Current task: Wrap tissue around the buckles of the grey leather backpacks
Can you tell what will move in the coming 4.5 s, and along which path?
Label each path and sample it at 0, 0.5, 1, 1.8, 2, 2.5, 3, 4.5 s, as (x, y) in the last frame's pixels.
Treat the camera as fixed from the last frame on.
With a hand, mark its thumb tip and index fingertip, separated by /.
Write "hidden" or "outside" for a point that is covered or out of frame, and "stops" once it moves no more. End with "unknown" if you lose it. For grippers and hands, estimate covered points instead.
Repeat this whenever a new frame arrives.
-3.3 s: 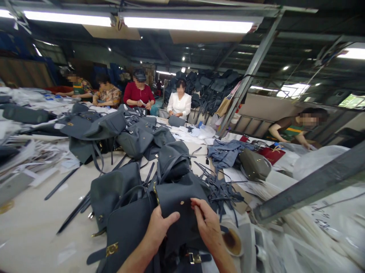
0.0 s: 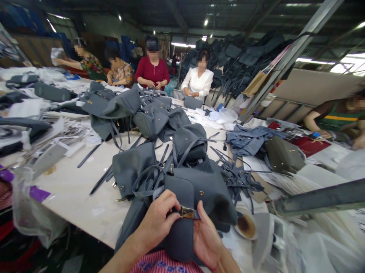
left hand: (176, 216)/(180, 215) (182, 221)/(184, 227) (183, 225)/(178, 228) (185, 220)/(180, 219) (189, 231)/(182, 216) (185, 219)/(182, 217) (188, 227)/(183, 220) (182, 223)/(182, 229)
right hand: (194, 200)/(173, 207) (191, 213)/(177, 226) unknown

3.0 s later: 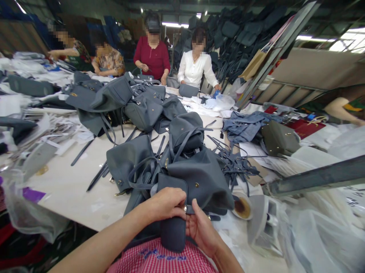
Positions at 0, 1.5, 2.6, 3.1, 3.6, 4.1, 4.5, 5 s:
left hand: (186, 217)/(181, 210) (179, 214)/(179, 220) (173, 207)/(170, 219) (179, 206)/(182, 245) (181, 208)/(182, 231) (179, 207)/(180, 227) (180, 206)/(183, 229) (182, 209)/(181, 226)
right hand: (190, 198)/(175, 211) (185, 222)/(177, 206) (188, 221)/(181, 210) (183, 227)/(175, 213) (187, 221)/(179, 214) (187, 217)/(179, 211) (186, 216)/(178, 212) (186, 213)/(179, 214)

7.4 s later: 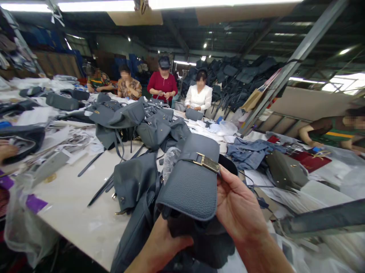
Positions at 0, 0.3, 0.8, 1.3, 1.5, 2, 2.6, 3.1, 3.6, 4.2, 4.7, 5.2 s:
grey leather backpack with gold buckle: (193, 203) (190, 203) (191, 193) (165, 202) (172, 201) (177, 215) (178, 214) (176, 210) (174, 222) (163, 226) (165, 229) (168, 227)
left hand: (186, 234)/(182, 205) (170, 201)/(170, 208) unknown
right hand: (217, 164)/(208, 161) (225, 182)/(211, 172) (209, 177)/(213, 159) (200, 216)/(186, 210) (205, 223)/(190, 220) (194, 224)/(187, 229) (219, 209)/(220, 213) (228, 236)/(233, 248) (191, 226)/(188, 225) (176, 203)/(177, 202) (180, 209)/(182, 210) (182, 216)/(176, 211)

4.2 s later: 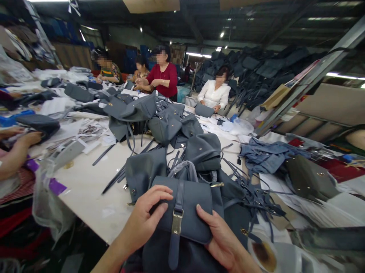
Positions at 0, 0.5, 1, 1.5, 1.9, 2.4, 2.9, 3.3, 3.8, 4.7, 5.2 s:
grey leather backpack with gold buckle: (180, 226) (181, 228) (183, 226) (184, 229) (184, 228) (184, 229) (182, 232) stops
left hand: (166, 203)/(173, 202) (172, 235)/(178, 234) (173, 235)/(179, 228) (174, 231)/(175, 234) (175, 225)/(178, 230) (174, 223)/(176, 236) (182, 240)/(172, 231) (180, 237)/(172, 230) (176, 236)/(175, 229) (177, 235)/(177, 229) (181, 239)/(177, 239)
right hand: (193, 203)/(192, 202) (196, 210)/(197, 211) (198, 218)/(191, 211) (196, 226)/(190, 209) (195, 226)/(190, 212) (194, 230)/(190, 221) (192, 232)/(187, 220) (192, 229)/(190, 217) stops

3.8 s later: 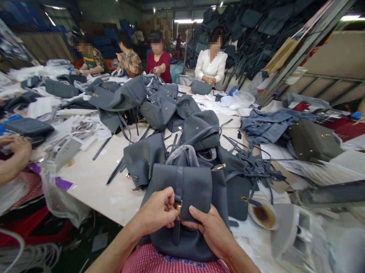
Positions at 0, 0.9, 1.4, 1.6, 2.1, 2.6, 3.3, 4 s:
left hand: (175, 214)/(173, 207) (176, 212)/(175, 208) (180, 215)/(175, 216) (176, 209)/(177, 217) (166, 203)/(168, 211) (174, 207)/(178, 215) (145, 201)/(149, 205) (174, 218)/(176, 227)

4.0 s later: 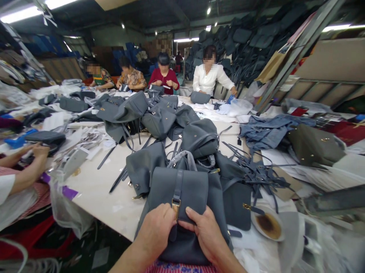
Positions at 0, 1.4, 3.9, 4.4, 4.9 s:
grey leather backpack with gold buckle: (180, 212) (182, 211) (103, 171) stops
grey leather backpack with gold buckle: (233, 191) (233, 191) (195, 186) stops
left hand: (171, 223)/(173, 231) (175, 204)/(179, 214) (100, 178)/(102, 191) (155, 199)/(161, 187) (170, 185)/(176, 187)
right hand: (187, 206)/(190, 196) (187, 208)/(188, 199) (202, 199)/(201, 204) (202, 194)/(206, 200) (204, 196)/(208, 203)

